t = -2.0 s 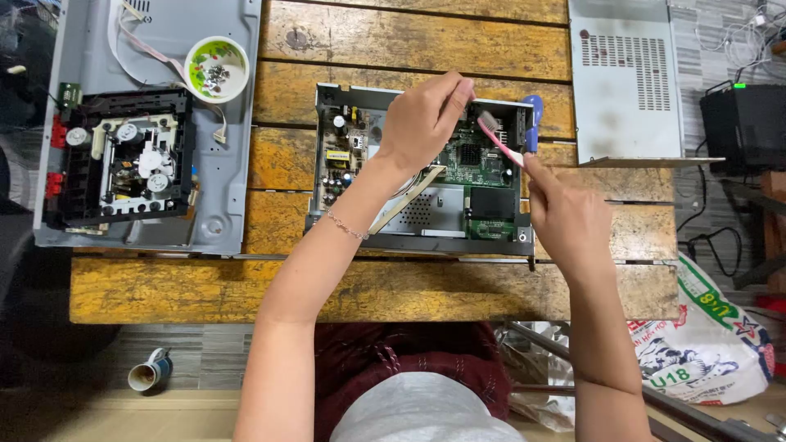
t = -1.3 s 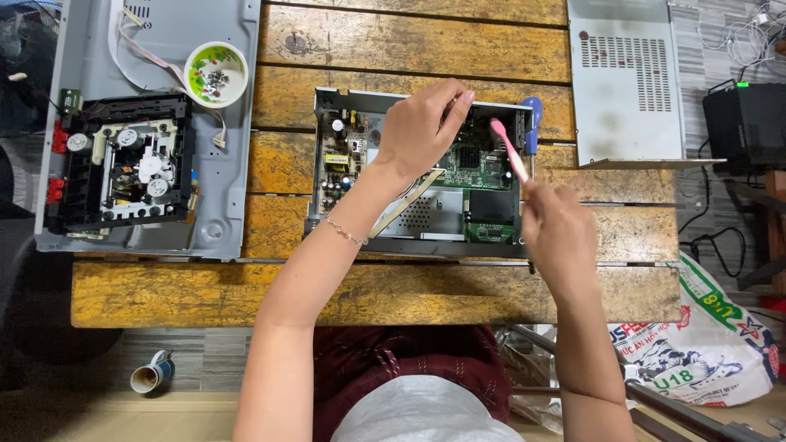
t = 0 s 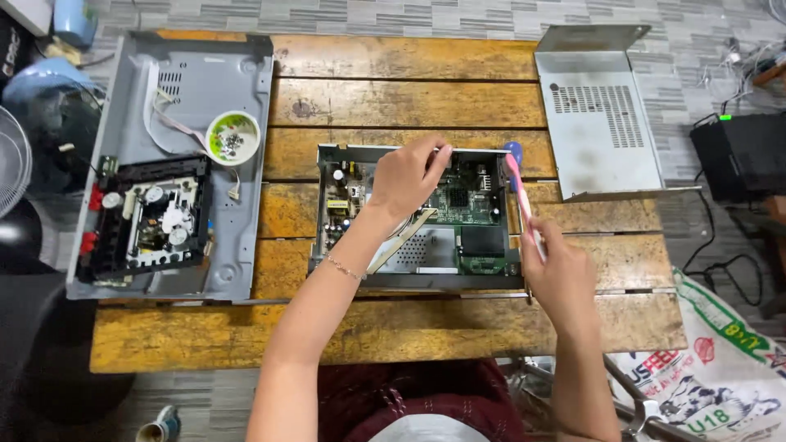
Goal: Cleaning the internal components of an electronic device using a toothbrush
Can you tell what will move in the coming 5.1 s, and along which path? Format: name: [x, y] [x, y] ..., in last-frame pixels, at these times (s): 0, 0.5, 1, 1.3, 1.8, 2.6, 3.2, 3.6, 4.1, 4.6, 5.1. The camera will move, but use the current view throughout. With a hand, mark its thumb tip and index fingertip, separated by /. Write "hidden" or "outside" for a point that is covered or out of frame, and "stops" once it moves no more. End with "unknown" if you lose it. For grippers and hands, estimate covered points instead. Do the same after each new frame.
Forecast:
pink and white toothbrush: [526, 206] [471, 222] [482, 222] [493, 223] [490, 237] [516, 223] [515, 209] [492, 222] [542, 216] [534, 211] [494, 220]
left hand: [452, 150]/[446, 154] [448, 146]/[444, 147] [447, 147]/[443, 151] [445, 146]/[444, 150] [447, 153]/[441, 151] [447, 154]/[441, 154] [450, 153]/[447, 155] [439, 192]/[437, 189] [460, 179]/[451, 172] [466, 175]/[456, 169] [447, 169]/[438, 172]
right hand: [521, 241]/[527, 230] [476, 253]/[475, 240] [481, 256]/[484, 241] [493, 256]/[496, 243] [493, 269]/[493, 254] [535, 224]/[543, 225] [535, 200]/[556, 210] [514, 204]/[523, 212] [574, 192]/[578, 205] [558, 190]/[563, 198] [517, 209]/[524, 211]

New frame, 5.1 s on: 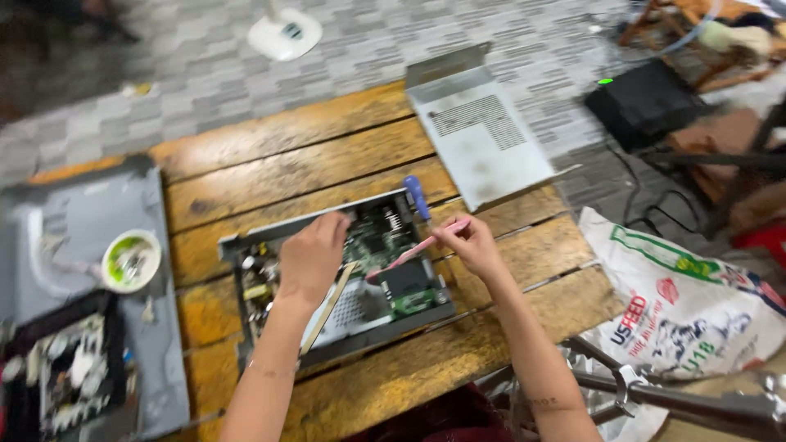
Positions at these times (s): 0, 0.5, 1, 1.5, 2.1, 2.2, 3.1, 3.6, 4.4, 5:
pink and white toothbrush: [416, 249] [421, 247] [459, 230] [445, 234] [415, 248] [415, 247] [405, 260] [406, 244] stops
left hand: [347, 223]/[340, 228] [325, 207]/[330, 218] [329, 204]/[331, 225] [337, 208]/[332, 225] [338, 208]/[333, 226] [337, 207]/[332, 227] [337, 211]/[331, 226] [337, 211]/[333, 226] [337, 208]/[333, 221] [332, 248]/[328, 246]
right hand: [433, 232]/[441, 232] [438, 228]/[444, 228] [473, 210]/[479, 214] [460, 211]/[465, 216] [430, 232]/[432, 231] [433, 231]/[436, 229] [418, 257]/[425, 248] [419, 251]/[420, 241] [423, 250]/[426, 238] [431, 239]/[430, 231]

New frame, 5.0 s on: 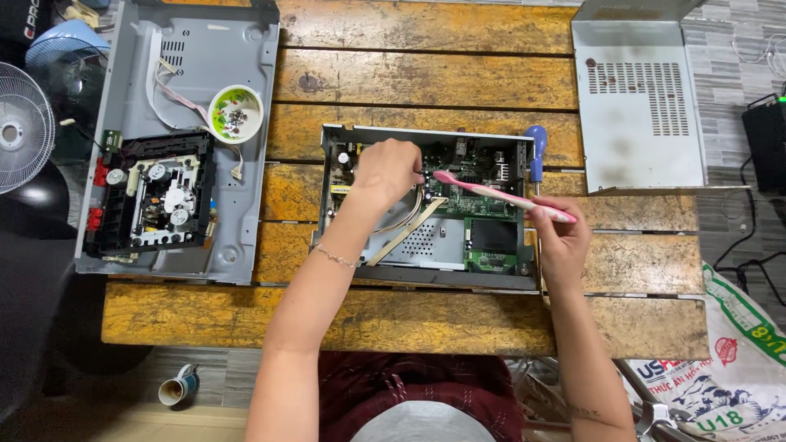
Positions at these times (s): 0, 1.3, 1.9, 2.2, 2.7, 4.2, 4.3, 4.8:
pink and white toothbrush: [505, 196] [516, 194] [514, 196] [514, 195] [523, 193] [523, 194] [523, 194] [510, 197]
left hand: [420, 179]/[415, 175] [418, 163]/[414, 166] [423, 165]/[419, 167] [423, 157]/[420, 160] [428, 166]/[427, 165] [425, 160]/[423, 164] [424, 159]/[423, 163] [422, 147]/[415, 155]
right hand: [534, 208]/[536, 199] [548, 206]/[549, 198] [547, 206]/[548, 200] [547, 205]/[548, 199] [558, 205]/[558, 200] [557, 206]/[558, 201] [558, 206]/[557, 200] [545, 207]/[544, 200]

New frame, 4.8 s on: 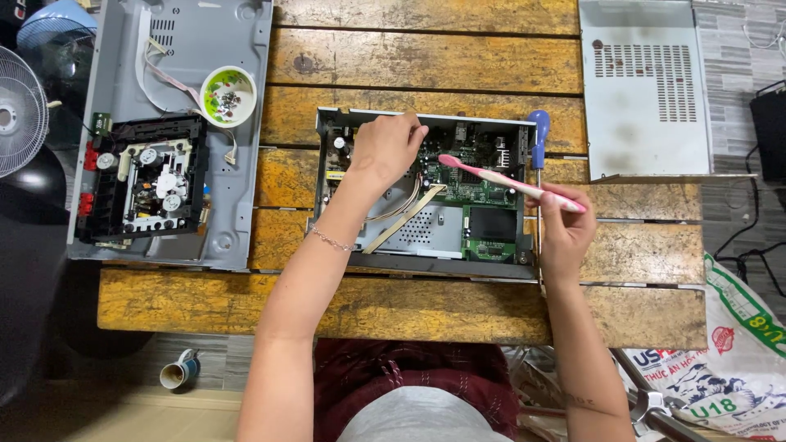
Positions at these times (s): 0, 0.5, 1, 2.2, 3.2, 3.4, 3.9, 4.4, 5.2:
pink and white toothbrush: [511, 183] [507, 180] [531, 195] [505, 209] [452, 255] [465, 225] [450, 236] [445, 236] [429, 214]
left hand: [421, 130]/[413, 139] [425, 138]/[414, 148] [424, 142]/[412, 149] [423, 144]/[410, 147] [425, 144]/[410, 147] [428, 145]/[410, 147] [427, 142]/[410, 142] [429, 126]/[412, 139] [438, 122]/[418, 138]
right hand: [546, 193]/[545, 186] [535, 193]/[534, 191] [585, 194]/[571, 205] [520, 237]/[518, 227] [442, 271]/[454, 286] [455, 243]/[467, 258] [431, 271]/[447, 269] [427, 281]/[441, 261] [414, 238]/[424, 229]

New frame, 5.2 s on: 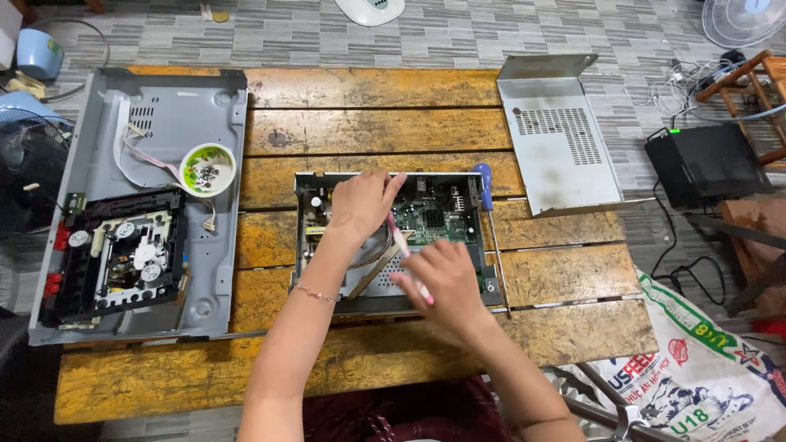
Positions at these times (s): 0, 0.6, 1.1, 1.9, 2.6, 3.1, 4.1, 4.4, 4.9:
pink and white toothbrush: [407, 254] [412, 239] [425, 249] [419, 242] [430, 247] [432, 232] [445, 231] [446, 230] [451, 241]
left hand: [404, 177]/[387, 192] [408, 177]/[394, 183] [409, 180]/[395, 186] [410, 179]/[392, 189] [408, 178]/[391, 190] [396, 162]/[384, 178] [381, 149]/[378, 163] stops
right hand: [396, 277]/[403, 269] [401, 257]/[405, 253] [417, 259]/[423, 269] [406, 258]/[412, 247] [430, 250]/[427, 256] [427, 245]/[430, 237] [450, 251]/[449, 244] [448, 252]/[449, 246] [458, 254]/[459, 257]

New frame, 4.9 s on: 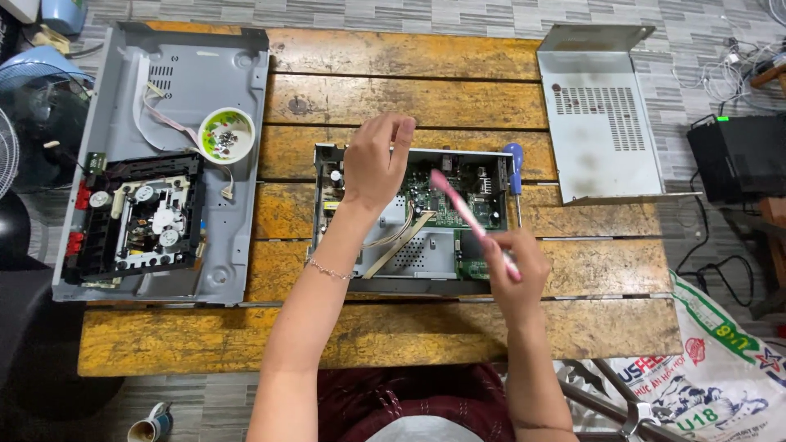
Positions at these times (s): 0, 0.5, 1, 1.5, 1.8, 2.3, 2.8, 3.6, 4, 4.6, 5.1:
pink and white toothbrush: [476, 225] [506, 175] [467, 160] [493, 146] [503, 143] [482, 155] [508, 139] [500, 146] [494, 144] [492, 144] [505, 141]
left hand: [412, 122]/[409, 135] [411, 118]/[409, 131] [414, 120]/[409, 131] [415, 120]/[408, 133] [416, 122]/[413, 135] [417, 124]/[415, 139] [420, 126]/[416, 139] [427, 131]/[418, 143] stops
right hand: [483, 240]/[484, 243] [526, 165]/[515, 168] [467, 151]/[467, 152] [494, 139]/[496, 143] [504, 136]/[504, 139] [479, 144]/[490, 144] [510, 127]/[510, 130] [498, 134]/[500, 139] [497, 134]/[502, 136] [490, 134]/[497, 138] [503, 134]/[508, 137]

